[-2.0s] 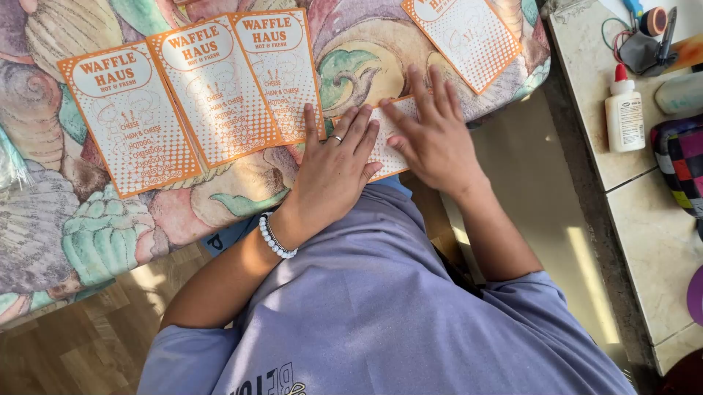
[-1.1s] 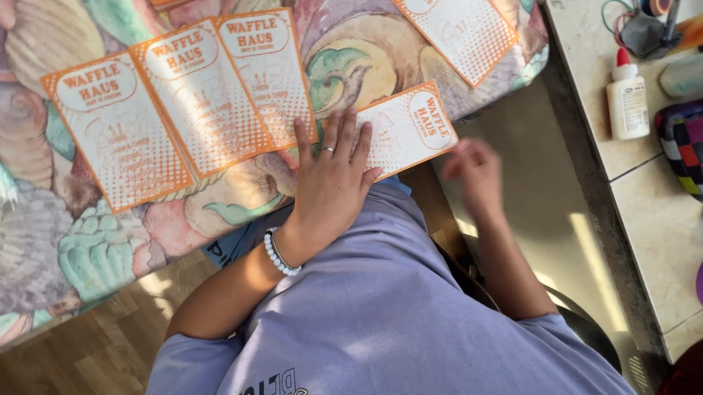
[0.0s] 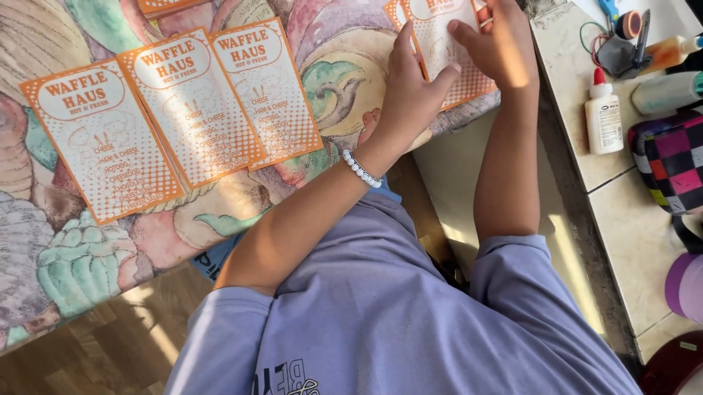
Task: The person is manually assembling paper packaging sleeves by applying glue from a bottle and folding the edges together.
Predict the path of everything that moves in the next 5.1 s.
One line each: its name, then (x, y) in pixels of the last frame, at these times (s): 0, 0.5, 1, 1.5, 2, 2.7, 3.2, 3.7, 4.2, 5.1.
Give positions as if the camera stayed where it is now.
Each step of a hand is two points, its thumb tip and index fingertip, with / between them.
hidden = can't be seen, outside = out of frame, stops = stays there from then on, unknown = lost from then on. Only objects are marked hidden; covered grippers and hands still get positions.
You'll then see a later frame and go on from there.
orange and white Waffle Haus paper sleeve: (453, 46) (449, 25) (445, 19) (459, 27) (450, 23) stops
stack of Waffle Haus paper sleeves: (439, 46) (439, 29) (442, 22) (456, 31) (447, 27) stops
orange and white Waffle Haus paper sleeve: (267, 92) (267, 92) (267, 92) (267, 92) (267, 92) (260, 91) (327, 59) (323, 51) (334, 54) (332, 68)
white glue bottle with red cap: (604, 116) (604, 116) (604, 116) (604, 116) (604, 116) (604, 116) (604, 116) (604, 116) (604, 116) (464, 122)
left hand: (453, 66)/(409, 23) (421, 48)/outside (405, 44)/(407, 26) (375, 88)/(364, 38) (272, 166)/(272, 145) (272, 161)/(274, 150) (279, 167)/(259, 138) (283, 98)/(307, 70) (295, 121)/(299, 88) (301, 124)/(300, 72)
right hand: (455, 23)/(473, 21) (460, 21)/outside (432, 45)/(455, 4) (479, 47)/(471, 4) (303, 126)/(318, 97) (283, 118)/(299, 78) (359, 71)/(367, 31) (335, 158)/(332, 82) (487, 82)/(516, 54) unknown

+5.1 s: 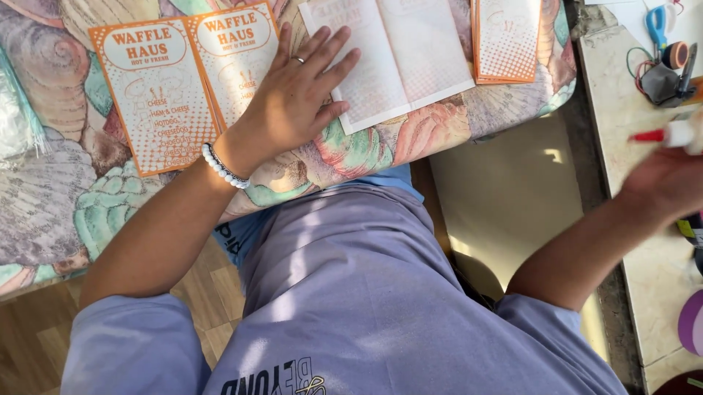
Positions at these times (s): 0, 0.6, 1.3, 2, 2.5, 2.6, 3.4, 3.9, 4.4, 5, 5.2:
orange and white Waffle Haus paper sleeve: (393, 50) (382, 52) (383, 58) (380, 56) (380, 59) (380, 57) (383, 56) hidden hidden (378, 56) (366, 50)
white glue bottle with red cap: (507, 124) (394, 112) (450, 94) (461, 86) (454, 91) (450, 90) (436, 102) (508, 82) (550, 125) (495, 94) (464, 98)
left hand: (347, 106)/(357, 53) (352, 121)/(359, 71) stops

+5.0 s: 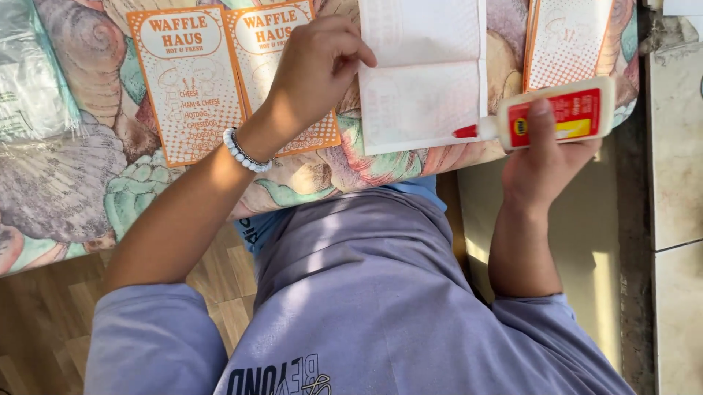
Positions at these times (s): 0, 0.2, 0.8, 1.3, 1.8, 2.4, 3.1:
orange and white Waffle Haus paper sleeve: (423, 65) (414, 58) (413, 45) stops
white glue bottle with red cap: (547, 115) (513, 118) (469, 119) (469, 120) (479, 117) (489, 114) (506, 106)
left hand: (345, 58)/(372, 64) (344, 64)/(362, 63) (386, 115)/(397, 81) (387, 129)/(399, 79) stops
right hand: (540, 102)/(557, 107) (498, 105)/(530, 103) (448, 107)/(464, 110) (446, 110)/(477, 117) (458, 103)/(472, 117) (471, 95)/(481, 109) (493, 88)/(499, 103)

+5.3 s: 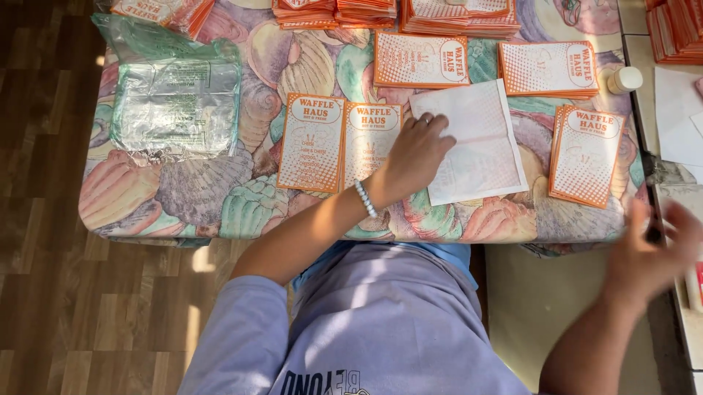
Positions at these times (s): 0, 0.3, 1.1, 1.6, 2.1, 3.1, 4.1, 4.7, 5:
orange and white Waffle Haus paper sleeve: (468, 142) (468, 139) (485, 172) (487, 181) (498, 168) (452, 161) (455, 158) (456, 157) (470, 168)
left hand: (429, 146)/(443, 149) (435, 187)/(439, 166) (464, 107)/(446, 126) (460, 158)/(478, 155) (480, 170)/(472, 143) (437, 136)/(427, 139) (414, 134)/(414, 132) (408, 136)/(411, 134) (440, 179)/(453, 151)
right hand: (641, 203)/(668, 203) (486, 121)/(524, 94) (543, 181)/(532, 171) (598, 203)/(605, 182) (501, 168)/(571, 132) (505, 128)/(503, 136) (498, 150)/(540, 119) (512, 147)/(567, 114) (500, 139)/(508, 120)

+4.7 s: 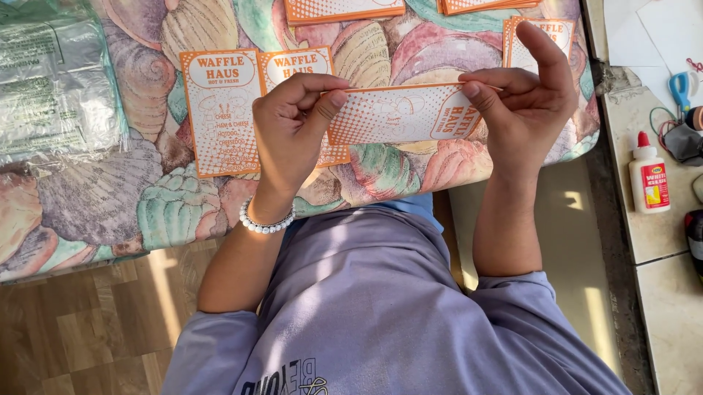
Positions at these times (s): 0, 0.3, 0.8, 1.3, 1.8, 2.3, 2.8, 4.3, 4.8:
orange and white Waffle Haus paper sleeve: (403, 113) (422, 115) (424, 116) (446, 144) (539, 77) (541, 66) stops
orange and white Waffle Haus paper sleeve: (302, 104) (302, 104) (302, 104) (302, 104) (317, 99) (339, 95) (325, 113) (412, 87) (414, 79)
white glue bottle with red cap: (649, 178) (649, 178) (649, 178) (649, 178) (649, 178) (649, 178) (649, 178) (648, 177) outside
left hand: (342, 89)/(345, 87) (392, 131)/(400, 95) (403, 154)/(396, 110) (442, 172)/(419, 127) (348, 148)/(331, 109) (359, 150)/(353, 142) (274, 156)/(279, 155) (388, 117)/(413, 89) (382, 129)/(406, 102)
right hand: (466, 81)/(525, 30) (450, 70)/(457, 45) (455, 89)/(448, 71) (453, 171)/(509, 133) (571, 91)/(628, 50) (384, 138)/(400, 108) (359, 141)/(388, 95) (613, 188)/(672, 178) outside

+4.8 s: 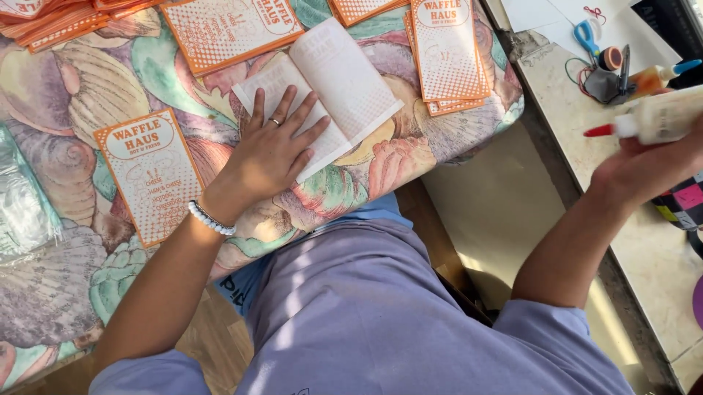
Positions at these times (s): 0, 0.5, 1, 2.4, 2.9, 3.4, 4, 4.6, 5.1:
orange and white Waffle Haus paper sleeve: (319, 101) (313, 106) (321, 103) (327, 103) (330, 103) (330, 102) (306, 106) (304, 108) (299, 111)
white glue bottle with red cap: (661, 117) (370, 135) (341, 146) (336, 154) (348, 145) (368, 135) (473, 90) (372, 148) (357, 149)
left hand: (313, 151)/(328, 119) (305, 165)/(315, 129) (295, 172)/(317, 135) (298, 169)/(319, 131) (302, 170)/(318, 130) (303, 168)/(318, 129) (294, 149)/(312, 125) (305, 175)/(306, 142) (286, 183)/(288, 155)
right hand: outside/(692, 100) (349, 139)/(368, 129) (325, 143)/(346, 140) (326, 148)/(345, 145) (341, 137)/(353, 137) (363, 126)/(375, 126) (479, 77)/(475, 86) (359, 144)/(370, 142) (344, 148)/(359, 150)

